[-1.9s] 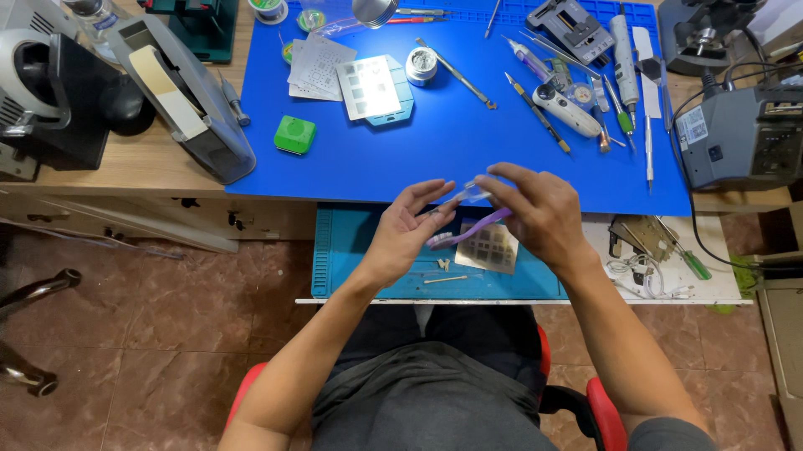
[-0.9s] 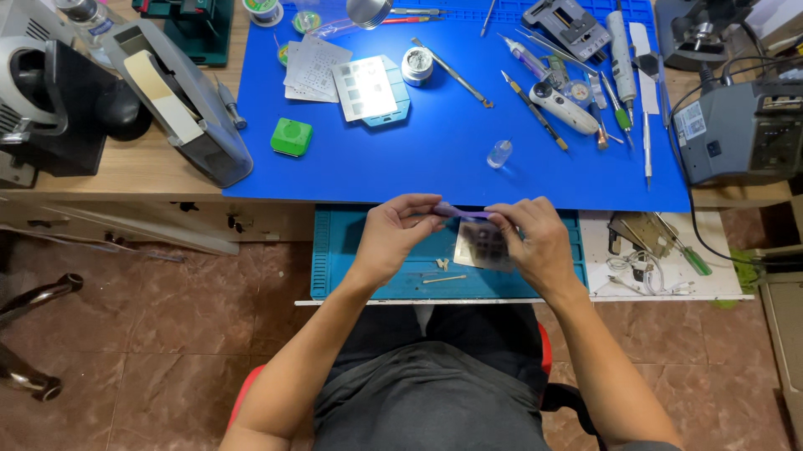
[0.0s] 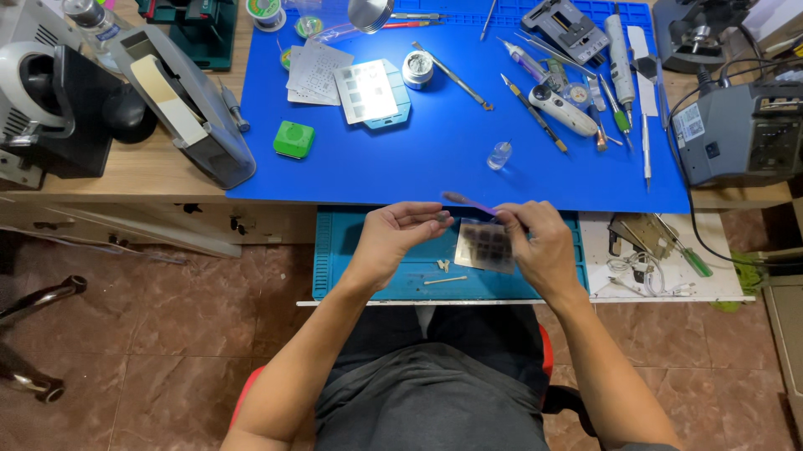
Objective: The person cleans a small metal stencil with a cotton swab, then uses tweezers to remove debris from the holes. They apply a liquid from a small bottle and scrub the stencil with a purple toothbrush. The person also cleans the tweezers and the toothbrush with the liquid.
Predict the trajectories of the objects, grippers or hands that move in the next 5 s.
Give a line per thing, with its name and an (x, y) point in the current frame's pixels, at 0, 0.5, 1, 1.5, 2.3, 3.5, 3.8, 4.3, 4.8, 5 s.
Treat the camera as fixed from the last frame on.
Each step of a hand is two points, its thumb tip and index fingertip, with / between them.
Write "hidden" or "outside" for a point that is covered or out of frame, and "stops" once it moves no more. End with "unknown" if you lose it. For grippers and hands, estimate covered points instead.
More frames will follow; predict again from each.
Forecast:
purple toothbrush: (488, 209) (494, 158) (470, 220) (468, 221) (503, 165) (488, 179) (523, 126) (483, 216) (477, 227) (487, 222)
small clear dropper bottle: (499, 155) (496, 154) (472, 192) (472, 192) (499, 151) (490, 172) (508, 133) stops
left hand: (441, 228)/(442, 205) (431, 213)/(427, 194) (425, 209)/(435, 195) (425, 211)/(434, 192) (421, 214)/(434, 192) (434, 222)/(431, 202) (431, 221)/(430, 201) (440, 225)/(440, 209) (446, 237)/(447, 212) (442, 234)/(441, 211)
right hand: (500, 209)/(495, 210) (485, 158)/(505, 141) (488, 191)/(467, 184) (491, 189)/(465, 185) (504, 175)/(505, 143) (486, 183)/(493, 158) (511, 137)/(520, 127) (494, 212)/(492, 205) (485, 222)/(486, 227) (499, 219)/(499, 225)

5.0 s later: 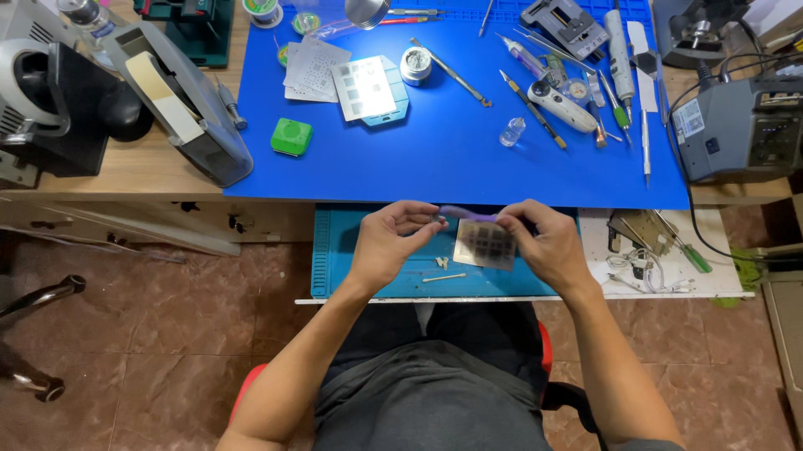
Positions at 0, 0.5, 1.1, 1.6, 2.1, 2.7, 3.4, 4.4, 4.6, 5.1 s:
purple toothbrush: (486, 218) (493, 211) (486, 212) (478, 222) (471, 223) (500, 204) (473, 228) (486, 220) (479, 225) (480, 225)
tiny square grey chip: (440, 218) (438, 215) (442, 214) (447, 225) (451, 235) (467, 215) (434, 222) stops
left hand: (440, 230)/(439, 207) (435, 225)/(437, 204) (439, 225)/(442, 203) (439, 233)/(444, 209) (445, 248)/(449, 209) (438, 230)/(446, 213) (437, 221)/(437, 215) stops
right hand: (498, 215)/(498, 221) (503, 209)/(505, 216) (500, 211)/(501, 218) (486, 215)/(489, 223) (444, 237)/(449, 233) (475, 214)/(470, 219) (482, 219)/(474, 222) (496, 214)/(496, 221) (487, 218)/(491, 224) (488, 221)/(490, 229)

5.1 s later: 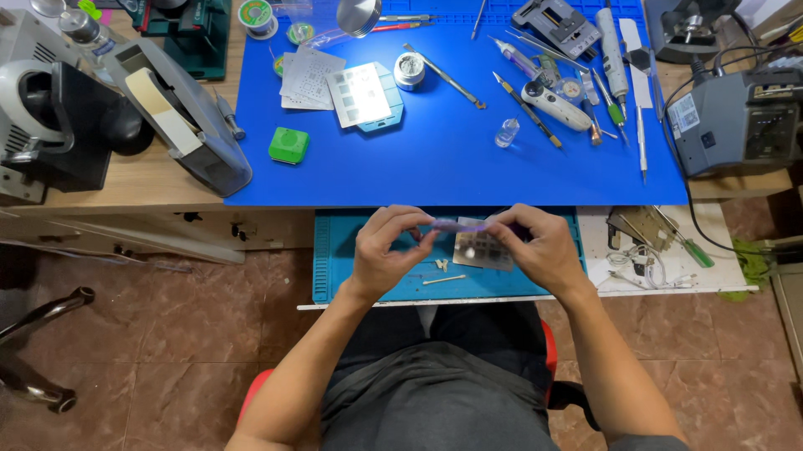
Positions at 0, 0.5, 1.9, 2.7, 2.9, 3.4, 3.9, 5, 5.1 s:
purple toothbrush: (478, 228) (493, 215) (486, 227) (496, 219) (483, 233) (474, 262) (451, 150) (445, 158) (431, 146)
tiny square grey chip: (438, 228) (437, 226) (441, 230) (443, 234) (441, 233) (453, 239) (443, 142) (425, 147) (419, 138)
left hand: (433, 227)/(433, 219) (430, 227)/(434, 219) (434, 231)/(436, 226) (440, 238)/(438, 230) (439, 238)/(438, 229) (450, 246)/(450, 235) (442, 238)/(437, 211) (418, 207)/(420, 198) (417, 208)/(419, 197)
right hand: (485, 223)/(488, 232) (503, 210)/(504, 218) (500, 216)/(502, 230) (509, 209)/(510, 230) (494, 220)/(496, 236) (463, 245)/(459, 229) (450, 153)/(447, 143) (429, 152)/(428, 143) (425, 146)/(423, 137)

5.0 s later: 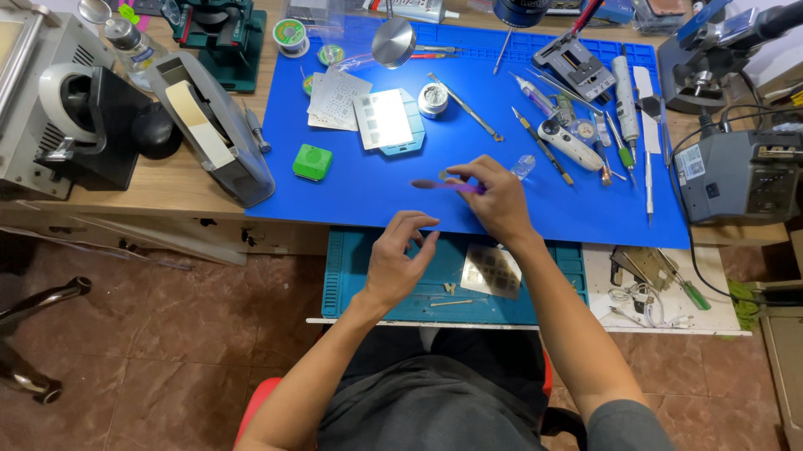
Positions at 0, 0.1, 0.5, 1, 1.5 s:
purple toothbrush: (462, 187) (449, 174) (440, 145) (447, 143) (450, 145)
tiny square grey chip: (444, 175) (438, 165) (434, 150) (441, 148) (443, 149)
right hand: (447, 180)/(447, 171) (443, 173)/(441, 164) (437, 152)/(439, 145) (444, 155)/(444, 144) (449, 153)/(449, 140)

